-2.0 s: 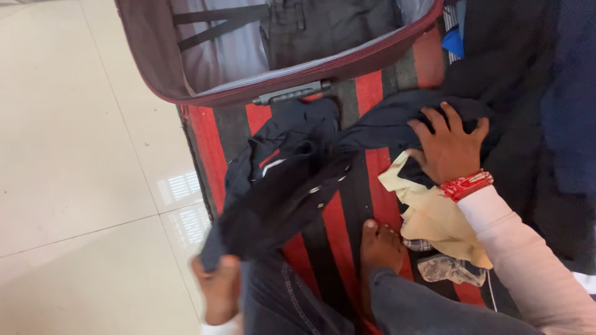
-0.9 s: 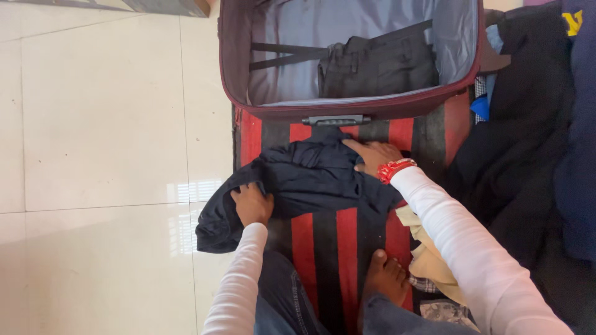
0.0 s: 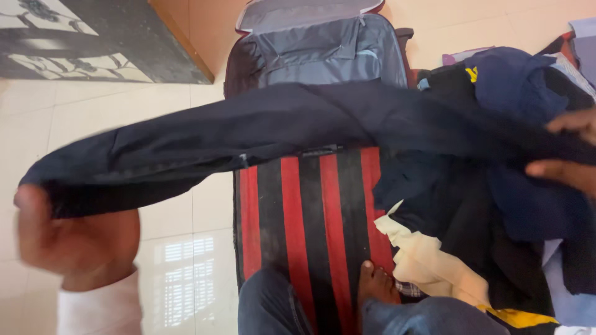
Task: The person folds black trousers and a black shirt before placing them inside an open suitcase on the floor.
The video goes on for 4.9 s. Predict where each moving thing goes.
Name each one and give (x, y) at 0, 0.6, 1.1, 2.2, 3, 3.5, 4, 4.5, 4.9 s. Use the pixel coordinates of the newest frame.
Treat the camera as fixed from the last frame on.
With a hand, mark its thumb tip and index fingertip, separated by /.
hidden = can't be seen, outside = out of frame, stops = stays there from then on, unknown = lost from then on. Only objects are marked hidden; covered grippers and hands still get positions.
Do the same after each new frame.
black trousers with white markings: (298, 119) (281, 276) (306, 191) (308, 225) (289, 185) (278, 183) (278, 186) (279, 218) (297, 205)
left hand: (41, 196)/(83, 152) (93, 291)/(117, 286) (181, 244)/(183, 224) (181, 271)/(170, 260) (184, 176)/(177, 181) (223, 234)/(195, 229) (178, 233)/(184, 229) (121, 290)/(120, 289) (175, 236)/(161, 227)
right hand: (532, 157)/(555, 142) (476, 268)/(479, 251) (407, 169)/(413, 146) (440, 176)/(444, 174) (462, 144)/(465, 139) (371, 212)/(362, 200) (394, 243)/(391, 223) (389, 244)/(381, 233) (367, 220)/(370, 207)

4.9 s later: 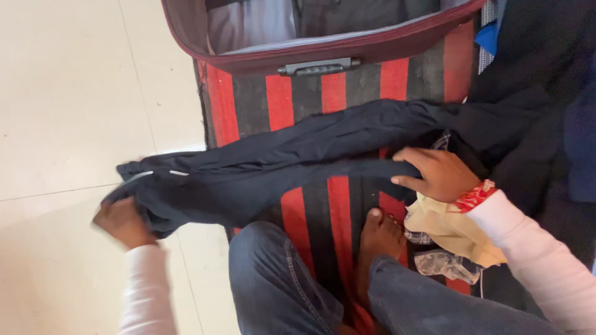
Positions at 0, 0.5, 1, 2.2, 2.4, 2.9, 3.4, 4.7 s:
black trousers with white markings: (298, 158) (295, 152) (285, 149) (284, 149) (285, 152) (277, 151) (282, 147) (301, 153)
left hand: (144, 204)/(121, 197) (333, 183)/(329, 163) (271, 190)/(269, 176) (256, 186)/(249, 176) (236, 183)/(232, 177) (170, 200)/(167, 196) (233, 207)/(226, 196) (275, 164)/(265, 168)
right hand: (397, 180)/(400, 160) (396, 178)/(394, 164) (408, 192)/(403, 173) (373, 157)/(376, 143) (374, 150)/(381, 145) (432, 137)/(419, 125) (410, 158)/(412, 137) (426, 160)/(436, 159)

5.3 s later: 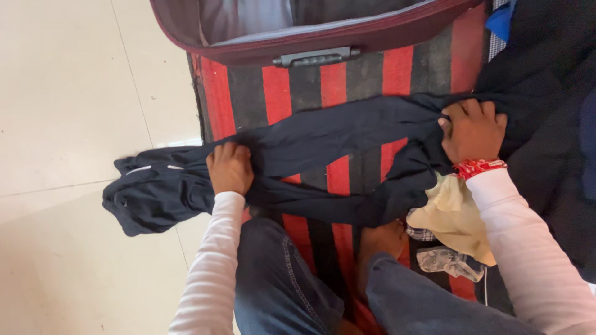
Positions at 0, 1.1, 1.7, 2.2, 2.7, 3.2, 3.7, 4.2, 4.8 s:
black trousers with white markings: (298, 149) (299, 143) (300, 144) (300, 144) (290, 150) (291, 146) (278, 152) (286, 143) (290, 140)
left hand: (245, 154)/(245, 151) (229, 116)/(218, 110) (249, 145)/(231, 121) (200, 151)/(185, 132) (151, 178)/(122, 173) (149, 177)/(122, 163) (322, 157)/(313, 126) (328, 155)/(316, 136) (277, 157)/(257, 127)
right hand: (440, 121)/(447, 115) (445, 76)/(453, 68) (461, 82)/(469, 70) (473, 70)/(478, 64) (470, 81)/(477, 66) (480, 86)/(497, 72) (536, 68)/(540, 67) (444, 93)/(455, 61) (436, 46)/(445, 39)

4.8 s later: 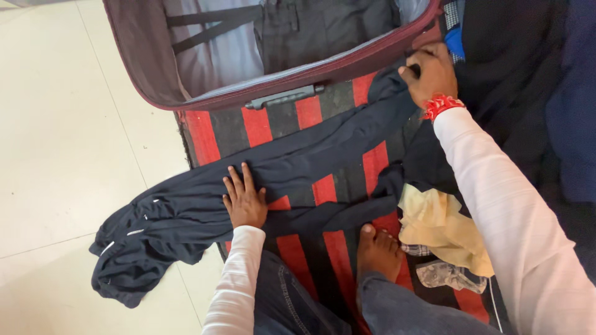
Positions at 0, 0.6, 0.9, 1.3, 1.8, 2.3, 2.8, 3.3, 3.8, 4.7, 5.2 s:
black trousers with white markings: (275, 172) (274, 172) (277, 172) (274, 174) (270, 175) (268, 174) (257, 181) (258, 194) (272, 163) (258, 180) (250, 181)
left hand: (265, 189)/(243, 162) (263, 193)/(249, 162) (266, 188)/(254, 165) (248, 171)/(243, 163) (244, 170)/(241, 164) (241, 170)/(239, 168) (223, 172)/(221, 168) (224, 197)/(223, 186) (245, 152)/(222, 138) (219, 236)/(214, 217) (209, 232)/(204, 221)
right hand: (403, 70)/(411, 63) (513, 46)/(506, 55) (515, 62)/(511, 72) (506, 71)/(500, 81) (438, 94)/(452, 66) (430, 81)/(440, 69) (500, 81)/(502, 79) (523, 96)/(528, 91) (459, 59)/(468, 54) (402, 199)/(389, 187) (467, 177)/(470, 176)

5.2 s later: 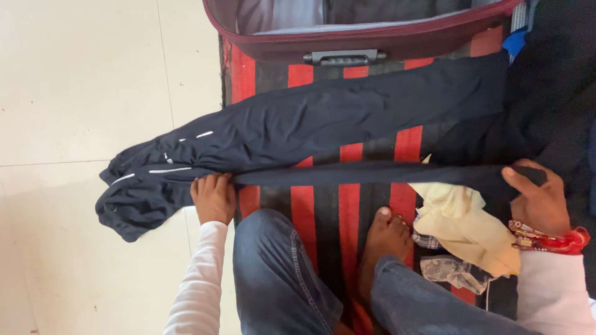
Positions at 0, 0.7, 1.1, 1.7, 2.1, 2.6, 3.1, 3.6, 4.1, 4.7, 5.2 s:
black trousers with white markings: (284, 140) (289, 142) (292, 137) (297, 131) (300, 127) (302, 130) (306, 130) (310, 130) (300, 122) (300, 116) (308, 110)
left hand: (231, 184)/(228, 172) (236, 201)/(230, 186) (206, 181)/(201, 173) (221, 137)/(213, 130) (271, 147)/(255, 125) (252, 155)/(244, 150) (249, 147)/(244, 144) (240, 119)/(230, 119) (207, 137)/(192, 143) (164, 122)/(156, 134) (196, 109)/(188, 122)
right hand: (503, 176)/(506, 175) (487, 154)/(495, 150) (519, 145)/(525, 141) (459, 113)/(467, 92) (453, 105)/(461, 92) (502, 139)/(498, 140) (462, 115)/(473, 110) (492, 71)/(501, 71) (497, 62)/(508, 61) (499, 60)/(514, 57) (514, 45)/(528, 42)

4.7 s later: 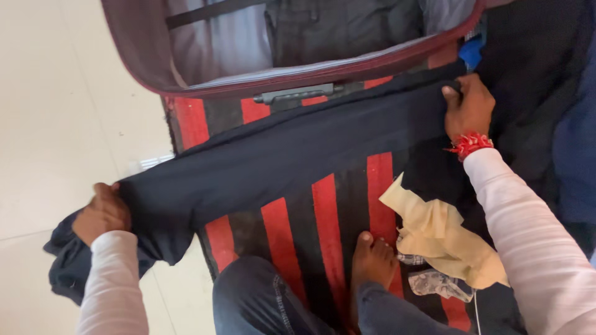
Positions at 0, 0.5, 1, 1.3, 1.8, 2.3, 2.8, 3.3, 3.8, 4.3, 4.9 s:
black trousers with white markings: (261, 163) (269, 153) (277, 149) (272, 153) (266, 158) (266, 152) (267, 152) (256, 158) (232, 180) (227, 183) (219, 193)
left hand: (115, 185)/(109, 199) (151, 164)/(144, 178) (196, 163)/(181, 161) (347, 180)/(345, 165) (402, 139)/(411, 118) (425, 137)/(431, 116) (430, 133)/(436, 113) (422, 157)/(417, 129) (323, 162)/(308, 151) (311, 180)/(282, 163) (81, 287)/(53, 302)
right hand: (446, 87)/(459, 84) (457, 70)/(469, 67) (458, 71)/(473, 66) (450, 76)/(466, 65) (443, 78)/(458, 70) (437, 80)/(458, 63) (437, 80)/(451, 76) (422, 93)/(425, 88) (357, 134)/(358, 123) (359, 122)/(376, 111) (367, 122)/(377, 116)

